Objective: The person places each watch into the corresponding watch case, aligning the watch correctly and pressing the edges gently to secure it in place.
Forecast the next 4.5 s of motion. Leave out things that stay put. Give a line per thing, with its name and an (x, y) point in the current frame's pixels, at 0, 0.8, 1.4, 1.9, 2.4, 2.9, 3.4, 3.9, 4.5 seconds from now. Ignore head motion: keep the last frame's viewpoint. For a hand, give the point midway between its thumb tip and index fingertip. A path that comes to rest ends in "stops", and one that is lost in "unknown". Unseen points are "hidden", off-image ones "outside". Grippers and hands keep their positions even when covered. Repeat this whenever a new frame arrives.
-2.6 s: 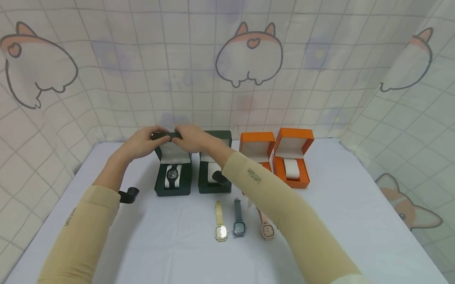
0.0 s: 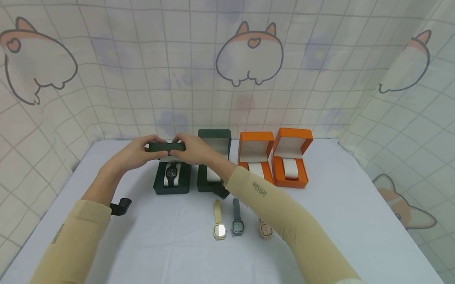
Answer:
left hand: (170, 148) (169, 152) (169, 156) (169, 158) (169, 161) (170, 166) (170, 170) (171, 172) (174, 169)
right hand: (174, 148) (173, 153) (173, 157) (173, 159) (173, 161) (173, 165) (176, 168) (178, 171) (184, 171)

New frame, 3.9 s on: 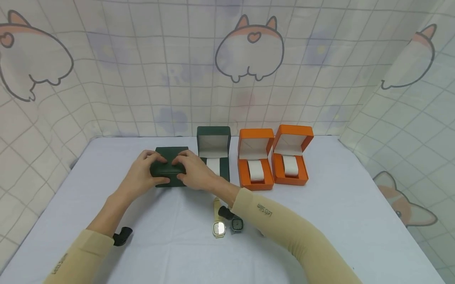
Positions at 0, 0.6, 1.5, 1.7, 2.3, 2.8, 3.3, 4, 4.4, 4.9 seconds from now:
left hand: (169, 170) (173, 166) (193, 167) (198, 168) (212, 168) stops
right hand: (177, 169) (183, 169) (207, 177) (212, 179) (229, 183) (242, 187) (252, 188) (262, 190) (264, 193) (263, 198)

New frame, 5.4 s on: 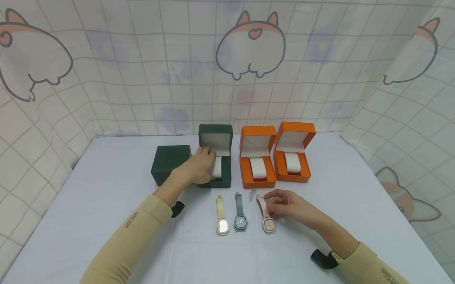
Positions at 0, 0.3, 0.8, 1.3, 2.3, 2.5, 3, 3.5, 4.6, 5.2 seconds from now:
white watch cushion: (216, 166) (216, 166) (216, 166) (217, 166) (216, 164) (216, 163) (216, 161) (218, 164) (221, 169) (222, 174)
pink watch: (269, 224) (269, 225) (269, 225) (270, 225) (268, 203) (267, 202) (266, 201) (264, 199) (255, 189) (251, 187)
right hand: (263, 200) (263, 206) (263, 210) (262, 210) (264, 195) (264, 194) (263, 193) (261, 191) (252, 178) (250, 176)

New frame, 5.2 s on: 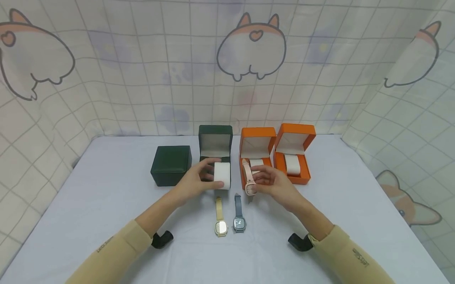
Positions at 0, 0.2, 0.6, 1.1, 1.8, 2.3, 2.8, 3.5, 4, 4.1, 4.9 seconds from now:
pink watch: (250, 189) (249, 188) (245, 187) (243, 187) (240, 188) (239, 189) (237, 189) (238, 178) (239, 171) stops
right hand: (249, 177) (248, 176) (244, 175) (241, 175) (238, 174) (236, 176) (236, 176) (232, 174) (232, 170) stops

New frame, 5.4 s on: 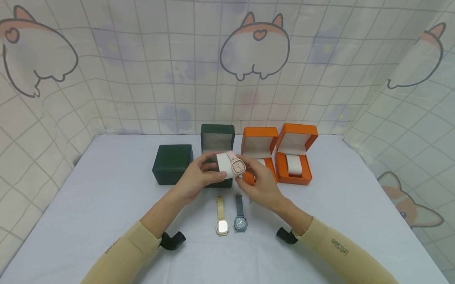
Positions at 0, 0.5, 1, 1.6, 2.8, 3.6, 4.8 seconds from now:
white watch cushion: (226, 166) (227, 165) (227, 165) (226, 163) (230, 171) stops
pink watch: (239, 166) (240, 166) (239, 166) (234, 166) (234, 175) stops

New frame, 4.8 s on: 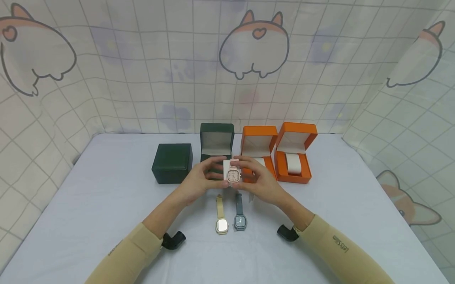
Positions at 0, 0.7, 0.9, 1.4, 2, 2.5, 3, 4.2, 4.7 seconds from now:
white watch cushion: (232, 173) (232, 174) (232, 174) (232, 174) (232, 175) (231, 175) (231, 175) (223, 170) (218, 167)
pink watch: (233, 175) (233, 174) (233, 174) (234, 173) (234, 172) (233, 173) (232, 174) (224, 168) (219, 164)
left hand: (226, 170) (227, 170) (226, 171) (228, 172) (228, 171) (227, 171) (227, 171) (221, 168) (217, 164)

